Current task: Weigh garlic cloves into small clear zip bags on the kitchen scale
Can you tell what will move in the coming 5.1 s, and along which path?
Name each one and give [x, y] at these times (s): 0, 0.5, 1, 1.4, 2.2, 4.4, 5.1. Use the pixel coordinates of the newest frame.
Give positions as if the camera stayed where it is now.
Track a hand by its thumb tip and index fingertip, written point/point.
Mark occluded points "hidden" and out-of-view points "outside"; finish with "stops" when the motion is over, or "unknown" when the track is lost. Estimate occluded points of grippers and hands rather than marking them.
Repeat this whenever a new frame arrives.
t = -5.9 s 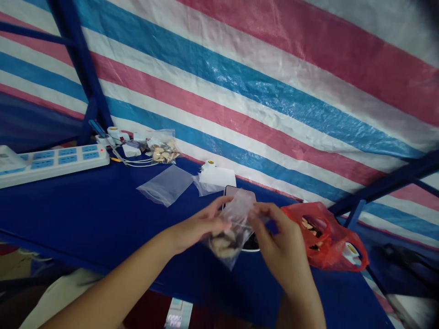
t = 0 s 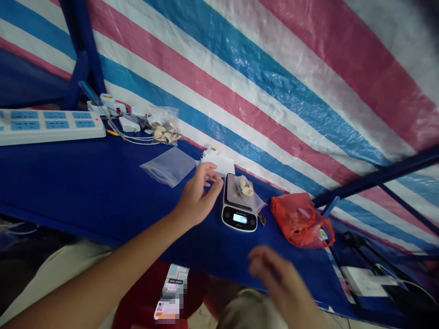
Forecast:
small dark garlic piece: [262, 220] [264, 217] [290, 207] [293, 202] [310, 207] hidden hidden
left hand: [221, 183]/[218, 175] [216, 189]/[216, 175] [216, 192]/[218, 180] [217, 195]/[220, 186] [218, 198]/[219, 193] [223, 206]/[210, 218] [216, 210]/[209, 217]
right hand: [250, 249]/[245, 251] [268, 223]/[268, 228] [286, 211]/[295, 208] [287, 208]/[285, 206] [298, 209]/[296, 208] [289, 219]/[290, 217] [297, 220]/[305, 220]

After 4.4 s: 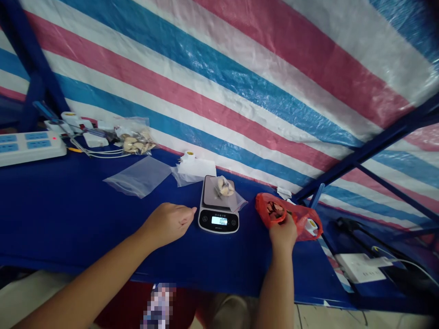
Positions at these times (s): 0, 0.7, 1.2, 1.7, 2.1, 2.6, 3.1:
small clear zip bag: [226, 192] [226, 192] [238, 192] [152, 135] [155, 139] stops
small clear zip bag: [140, 176] [140, 176] [140, 176] [140, 176] [145, 176] [132, 186] [218, 315]
handful of garlic cloves: [224, 187] [224, 187] [193, 168] [155, 145] stops
handful of garlic cloves: hidden hidden hidden hidden [299, 219] [349, 238] [278, 293]
left hand: [193, 210]/[177, 226] [190, 216]/[180, 225] [239, 192]/[240, 193] [156, 116]/[153, 114] [122, 181]/[140, 169] [126, 192]/[132, 186] [219, 302]/[234, 272]
right hand: [273, 214]/[275, 212] [281, 214]/[291, 213] [280, 215]/[280, 215] [278, 217]/[278, 216] [288, 220]/[293, 218] [325, 225]/[329, 227] [257, 295]/[238, 295]

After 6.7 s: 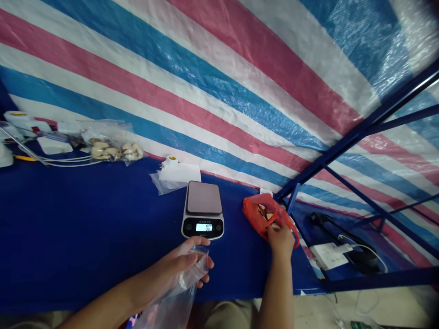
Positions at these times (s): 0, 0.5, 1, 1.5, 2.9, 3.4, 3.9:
small clear zip bag: [175, 292] [178, 292] [198, 282] [189, 296] [212, 200] stops
handful of garlic cloves: [285, 220] [281, 222] [231, 252] [210, 247] [206, 196] stops
left hand: [195, 252]/[209, 245] [195, 251]/[209, 245] [198, 317]/[218, 248] [181, 285]/[216, 267] [167, 200]/[168, 205] [179, 214]/[176, 218] [182, 219]/[179, 224]
right hand: [269, 224]/[271, 222] [287, 218]/[288, 223] [206, 254]/[215, 256] [195, 255]/[194, 243] [247, 206]/[252, 203] [255, 217]/[259, 215] unknown

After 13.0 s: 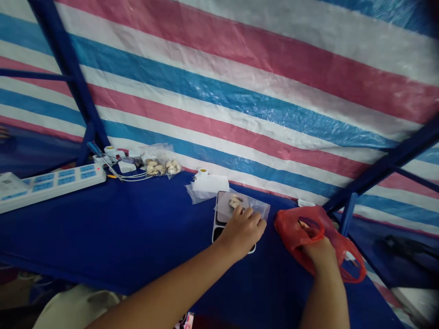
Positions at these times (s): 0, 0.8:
small clear zip bag: [244, 206] [250, 168]
handful of garlic cloves: [236, 202] [240, 177]
left hand: [256, 224]/[260, 224] [244, 165]/[243, 163]

